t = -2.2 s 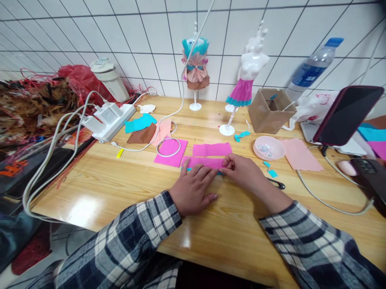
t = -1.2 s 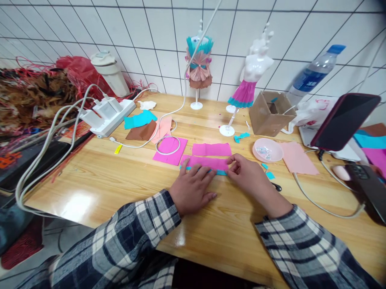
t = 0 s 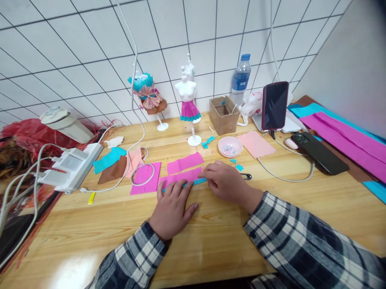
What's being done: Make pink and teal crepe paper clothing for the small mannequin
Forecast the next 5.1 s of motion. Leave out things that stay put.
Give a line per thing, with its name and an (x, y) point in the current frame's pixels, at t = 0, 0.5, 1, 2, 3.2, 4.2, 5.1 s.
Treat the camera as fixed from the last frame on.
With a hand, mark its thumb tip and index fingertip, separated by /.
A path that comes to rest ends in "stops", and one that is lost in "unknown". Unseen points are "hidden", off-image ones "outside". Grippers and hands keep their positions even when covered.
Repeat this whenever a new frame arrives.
pink crepe paper strip with teal trim: (182, 178) (183, 179) (182, 181) (176, 184) (164, 189) (158, 189) (195, 193)
left hand: (196, 203)/(194, 184) (193, 203)/(193, 183) (191, 200)/(192, 185) (193, 201)/(195, 187) (195, 207)/(192, 188) (188, 203)/(188, 189) (179, 192)/(182, 187)
right hand: (209, 179)/(199, 178) (205, 185)/(195, 182) (207, 183)/(197, 181) (208, 180)/(208, 182) (206, 184)/(205, 184) (204, 183)/(196, 182) (206, 186)/(201, 188)

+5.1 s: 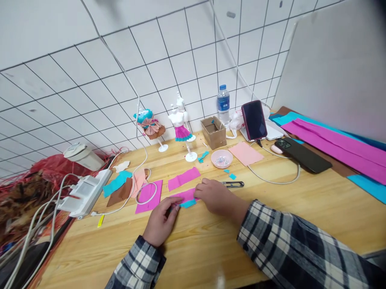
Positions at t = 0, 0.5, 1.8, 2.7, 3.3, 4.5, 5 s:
pink crepe paper strip with teal trim: (185, 197) (190, 191) stops
thin white tape roll: (147, 193) (148, 191) (189, 185) (187, 181) (184, 182) (147, 190) (151, 193)
short strip of white tape: hidden hidden hidden hidden (196, 186) (205, 187) (208, 191)
left hand: (180, 206)/(183, 200) (142, 201)/(144, 197) (192, 202)/(192, 191) (193, 197)/(198, 192) (192, 194)/(194, 185) (157, 188)/(155, 190) (204, 210)/(207, 201)
right hand: (204, 198)/(200, 200) (210, 183)/(203, 183) (196, 201)/(193, 187) (196, 190)/(199, 187) (202, 185)/(198, 186) (209, 185)/(212, 188) (213, 188)/(216, 192)

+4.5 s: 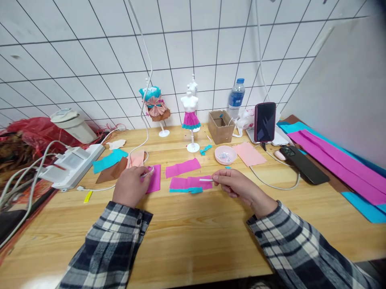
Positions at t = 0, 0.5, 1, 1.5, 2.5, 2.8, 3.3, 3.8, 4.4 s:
pink crepe paper strip with teal trim: (190, 185) (190, 185) (190, 185) (190, 185) (190, 185) (190, 185) (190, 185) (201, 181) (206, 177)
left hand: (154, 172)/(150, 174) (201, 202)/(205, 193) (201, 201)/(204, 193) (201, 201)/(205, 192) (203, 201)/(207, 191) (203, 200)/(209, 190) (203, 200)/(208, 191) (200, 194)/(204, 185) (210, 182)/(204, 183)
right hand: (211, 178)/(213, 182) (212, 181)/(215, 186) (212, 183)/(213, 188) (214, 183)/(213, 186) (214, 180)/(213, 183) (213, 181)/(212, 183) (214, 181)/(216, 173) (210, 177)/(210, 176) (213, 176)/(210, 171)

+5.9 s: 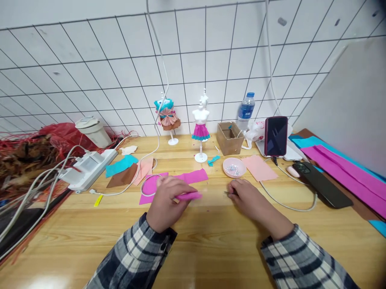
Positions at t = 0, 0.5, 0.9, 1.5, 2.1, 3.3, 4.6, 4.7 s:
pink crepe paper strip with teal trim: (188, 196) (186, 203) (193, 206) (196, 207) (194, 209) (197, 211) stops
black thread snips: (229, 193) (208, 198) (209, 201) (209, 202) (209, 205) (211, 201) stops
short strip of white tape: hidden (200, 187) (205, 192) (207, 197) hidden (210, 199) (206, 206) (206, 207)
left hand: (194, 195)/(195, 196) (198, 195)/(199, 198) (204, 198)/(203, 204) (208, 203)/(208, 204) (208, 208)/(207, 209) (211, 207)/(208, 205) (210, 201)/(206, 206) (209, 201)/(207, 205)
right hand: (231, 193)/(232, 195) (210, 204)/(203, 203) (213, 200)/(210, 214) (212, 199)/(213, 214) (212, 202)/(213, 216) (209, 201)/(213, 215) (212, 199)/(213, 215) (212, 199)/(212, 215)

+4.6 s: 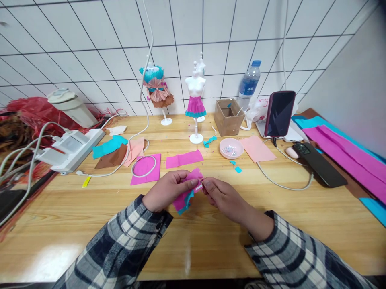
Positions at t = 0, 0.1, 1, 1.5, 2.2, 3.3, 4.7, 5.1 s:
black thread snips: (203, 179) (203, 180) hidden hidden hidden (217, 168) stops
short strip of white tape: (198, 187) (198, 187) (199, 194) (198, 197) (195, 195) (200, 187) (200, 183) (201, 186)
left hand: (202, 182)/(199, 186) (201, 182)/(199, 185) (204, 185)/(200, 193) (204, 187)/(197, 197) (202, 185)/(196, 195) (201, 179)/(195, 188) (203, 187)/(201, 188) (204, 188)/(200, 190)
right hand: (204, 180)/(205, 195) (205, 180)/(205, 196) (204, 180)/(207, 196) (202, 182)/(204, 196) (203, 183)/(206, 198) (203, 183)/(203, 186) stops

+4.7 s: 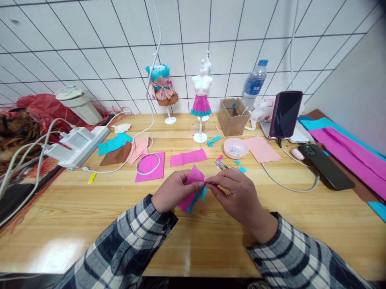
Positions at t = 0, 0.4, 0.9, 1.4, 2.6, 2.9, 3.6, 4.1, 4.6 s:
pink crepe paper strip with teal trim: (193, 191) (194, 190) (195, 188) (195, 189) (197, 193) (187, 198) (184, 201) (189, 201) (192, 198)
short strip of white tape: (204, 181) (206, 185) (206, 186) (206, 184) (212, 178) (217, 169) hidden hidden hidden
left hand: (208, 185)/(205, 186) (208, 186)/(204, 188) (208, 186)/(203, 188) (208, 186)/(203, 189) (210, 193)/(209, 191) (200, 186)/(202, 185) (199, 189)/(199, 188) (204, 190)/(202, 193) (200, 180)/(204, 188)
right hand: (210, 185)/(206, 184) (210, 186)/(207, 185) (210, 186)/(206, 185) (210, 185)/(206, 184) (217, 178)/(217, 180) (221, 170)/(221, 172) (239, 109)/(235, 108) (221, 167)/(225, 168) (222, 171)/(224, 171)

